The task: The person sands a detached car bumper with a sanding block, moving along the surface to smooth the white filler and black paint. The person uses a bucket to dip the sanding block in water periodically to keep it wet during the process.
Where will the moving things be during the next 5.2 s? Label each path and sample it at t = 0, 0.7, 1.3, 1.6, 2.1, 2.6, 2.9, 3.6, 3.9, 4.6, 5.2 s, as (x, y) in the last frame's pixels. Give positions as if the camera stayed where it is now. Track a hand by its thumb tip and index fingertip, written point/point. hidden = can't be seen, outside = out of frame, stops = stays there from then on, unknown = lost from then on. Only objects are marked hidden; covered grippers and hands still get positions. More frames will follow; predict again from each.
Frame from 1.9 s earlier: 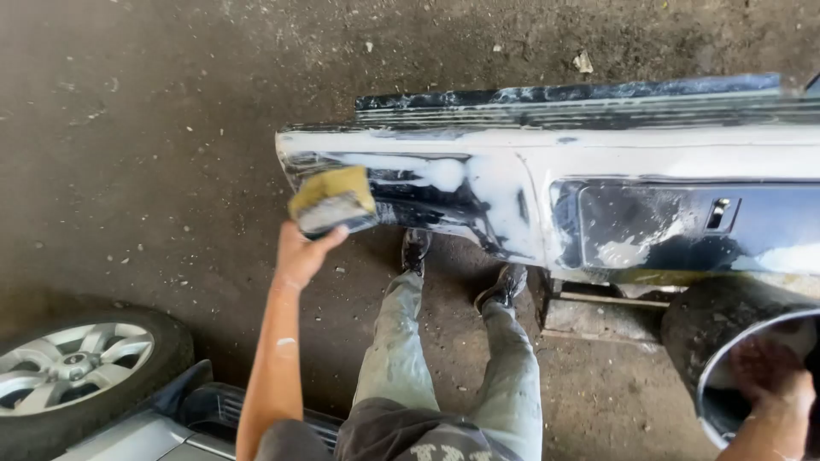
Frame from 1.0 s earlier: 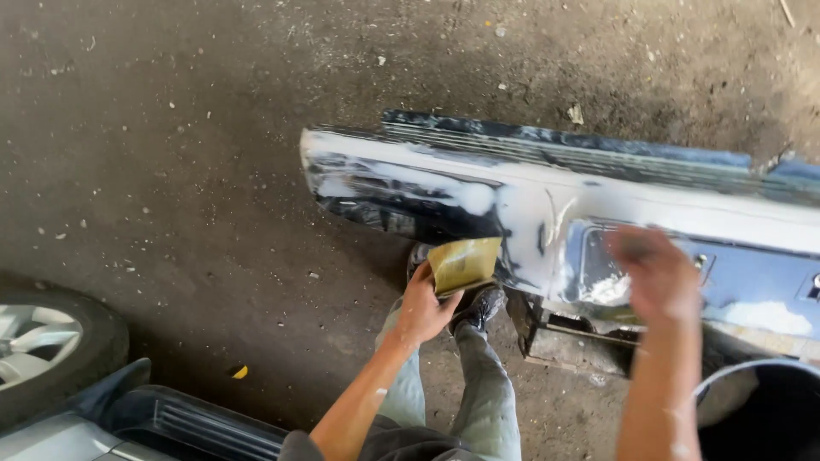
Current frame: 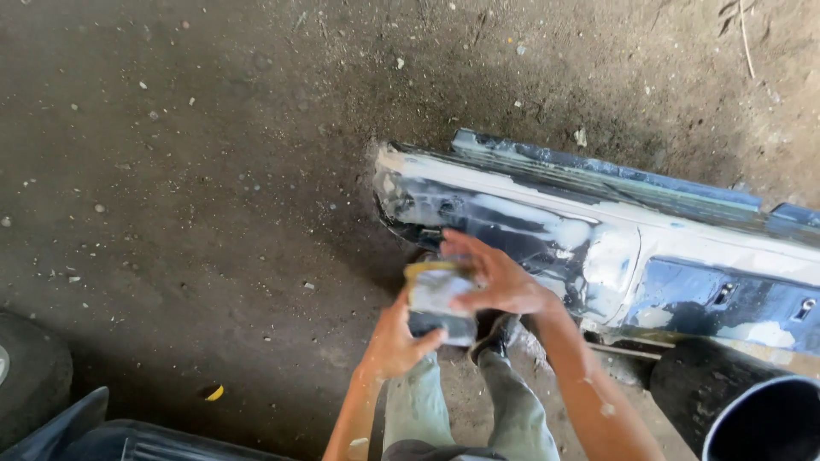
sanding block with yellow-backed sandpaper: (442, 302) (581, 270) (686, 303) (701, 312) (718, 318) (712, 317) (709, 309) (694, 299) (703, 282) (708, 223) (651, 219)
left hand: (441, 325)/(421, 279) (564, 286)/(555, 272) (634, 298)/(626, 275) (646, 311)/(637, 289) (684, 329)/(676, 311) (694, 333)/(679, 307) (708, 319)/(691, 305) (650, 301)/(629, 291) (654, 296)/(636, 289) (493, 171)/(478, 148) (487, 175)/(474, 149)
right hand: (455, 304)/(444, 236) (594, 277)/(610, 245) (703, 306)/(701, 286) (698, 317)/(714, 291) (688, 312)/(703, 299) (695, 320)/(703, 289) (702, 320)/(692, 277) (746, 356)/(682, 277) (686, 310)/(698, 254) (703, 233)/(698, 223) (660, 239)/(661, 233)

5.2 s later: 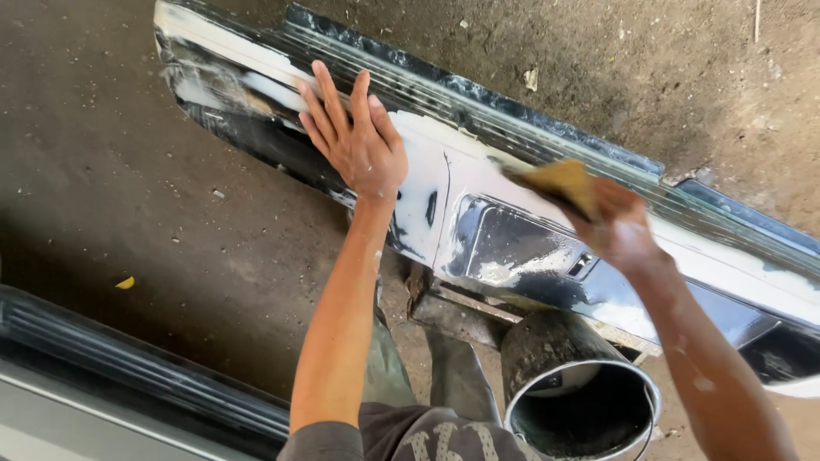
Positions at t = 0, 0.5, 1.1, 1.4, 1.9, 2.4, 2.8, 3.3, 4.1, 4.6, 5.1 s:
sanding block with yellow-backed sandpaper: (557, 187) (591, 212) (522, 147) (558, 155) (508, 126) (437, 90) (471, 94) (460, 80) (491, 118) (497, 109) (438, 80)
left hand: (371, 101)/(364, 71) (383, 101)/(373, 75) (410, 141)/(374, 116) (409, 150)/(370, 129) (412, 151)/(370, 130) (406, 145)/(366, 123) (416, 145)/(375, 124) (416, 138)/(373, 117) (402, 137)/(359, 118) (410, 139)/(368, 118) (403, 140)/(361, 120)
right hand: (562, 208)/(566, 203) (570, 203)/(561, 188) (538, 178)/(541, 146) (555, 166)/(549, 150) (505, 139)/(500, 123) (449, 109)/(448, 99) (479, 119)/(482, 104) (465, 100)/(467, 80) (500, 134)/(497, 115) (498, 116)/(505, 114) (447, 105)/(454, 87)

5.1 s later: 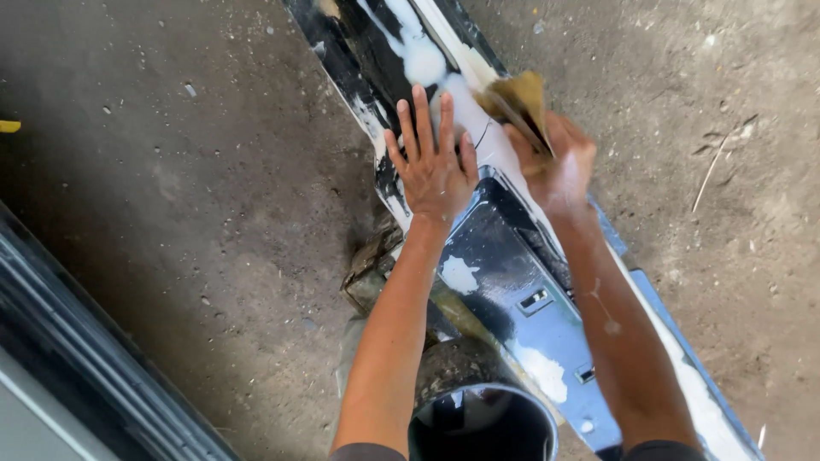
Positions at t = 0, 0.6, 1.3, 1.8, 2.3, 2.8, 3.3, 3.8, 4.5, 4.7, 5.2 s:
sanding block with yellow-backed sandpaper: (519, 109) (573, 186) (543, 123) (551, 133) (576, 178) (587, 209) (543, 156) (507, 97) (535, 144) (499, 85) (523, 119)
left hand: (464, 135)/(446, 93) (470, 129)/(449, 87) (486, 143)/(470, 104) (496, 151)/(463, 107) (492, 144)/(463, 107) (482, 137)/(462, 101) (480, 139)/(463, 106) (465, 133)/(457, 103) (457, 125)/(453, 94) (457, 129)/(457, 99) (458, 132)/(456, 99)
right hand: (513, 133)/(526, 122) (536, 176)/(543, 157) (506, 155)/(520, 119) (510, 158)/(522, 131) (544, 184)/(562, 173) (550, 196)/(563, 180) (524, 154)/(532, 137) (501, 122)/(518, 116) (514, 144)/(520, 123) (492, 108)/(512, 102) (504, 126)/(516, 109)

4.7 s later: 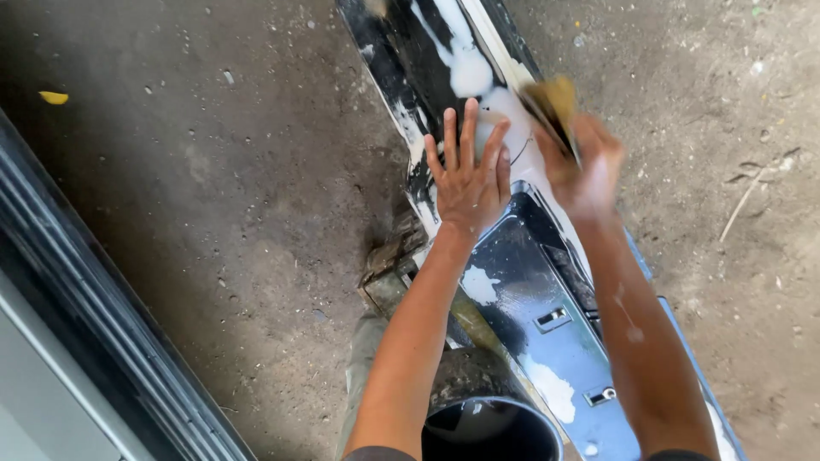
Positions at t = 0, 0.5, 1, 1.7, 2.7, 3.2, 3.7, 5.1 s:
sanding block with yellow-backed sandpaper: (552, 113) (574, 151) (594, 221) (537, 162) (501, 158) (494, 155) (506, 174) (493, 164)
left hand: (504, 152)/(508, 122) (504, 154)/(507, 123) (505, 161)/(508, 127) (508, 182)/(510, 151) (479, 84)/(473, 38) (474, 79)/(463, 34) (470, 74)/(461, 30) (448, 62)/(425, 8)
right hand: (542, 134)/(563, 131) (553, 156)/(569, 140) (580, 214)/(591, 199) (530, 181)/(551, 167) (507, 176)/(515, 152) (496, 174)/(511, 146) (504, 187)/(522, 157) (499, 168)/(508, 142)

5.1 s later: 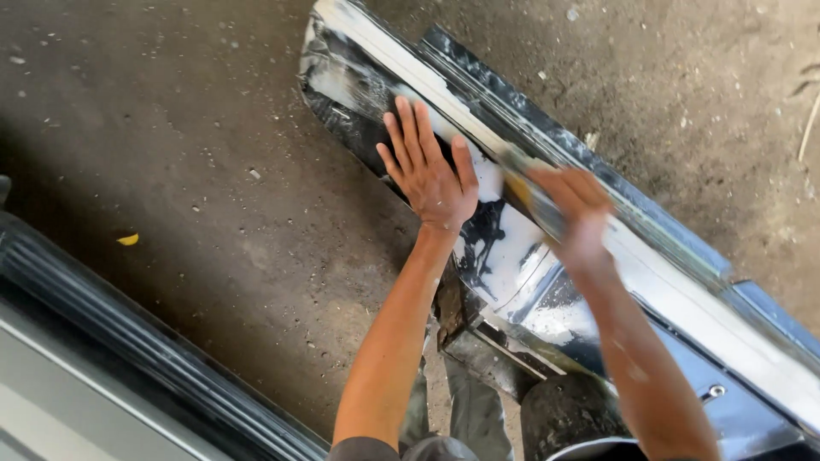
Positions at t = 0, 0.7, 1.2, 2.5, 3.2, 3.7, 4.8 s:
sanding block with yellow-backed sandpaper: (529, 193) (511, 166) (443, 92) (409, 54) outside (347, 94) (475, 140)
left hand: (452, 134)/(414, 98) (449, 138)/(419, 100) (467, 145)/(434, 112) (365, 85)/(354, 75) (366, 87)/(355, 79) (360, 99)/(383, 107) (455, 139)/(449, 142)
right hand: (537, 193)/(537, 170) (523, 175)/(513, 143) (451, 97)/(448, 81) (400, 79)/(417, 72) (417, 39)/(431, 30) (372, 142)/(359, 86) (551, 105)/(535, 110)

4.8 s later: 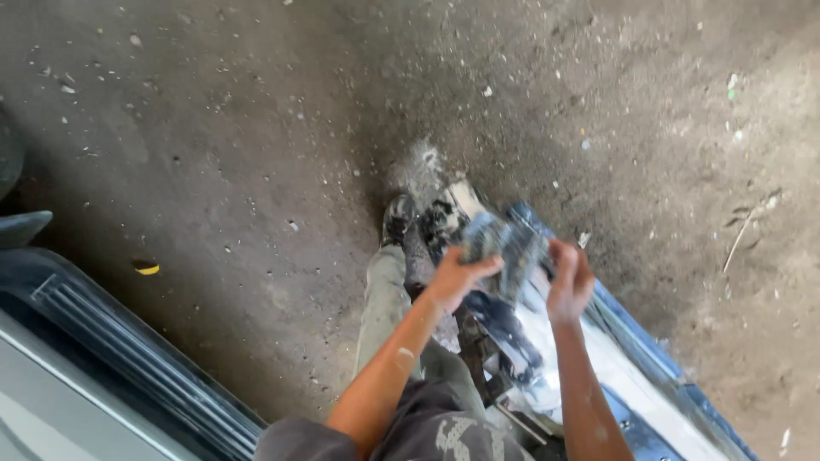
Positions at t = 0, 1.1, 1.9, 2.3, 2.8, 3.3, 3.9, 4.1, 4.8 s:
sanding block with yellow-backed sandpaper: (504, 252) (438, 171) (449, 172) (447, 159) (445, 185) (449, 188) (448, 159) (442, 159) (379, 222)
left hand: (492, 252)/(478, 243) (457, 190)/(449, 194) (465, 195)/(455, 185) (460, 182)/(446, 185) (464, 209)/(453, 202) (466, 202)/(458, 203) (468, 187)/(448, 191) (461, 187)/(442, 189) (397, 236)/(394, 239)
right hand: (569, 250)/(554, 244) (559, 244)/(556, 246) (561, 246)/(557, 248) (559, 250)/(556, 250) (560, 247)/(555, 250) (558, 251)/(554, 252) (555, 251)/(551, 255) (555, 250)/(554, 255) (472, 186)/(479, 168)

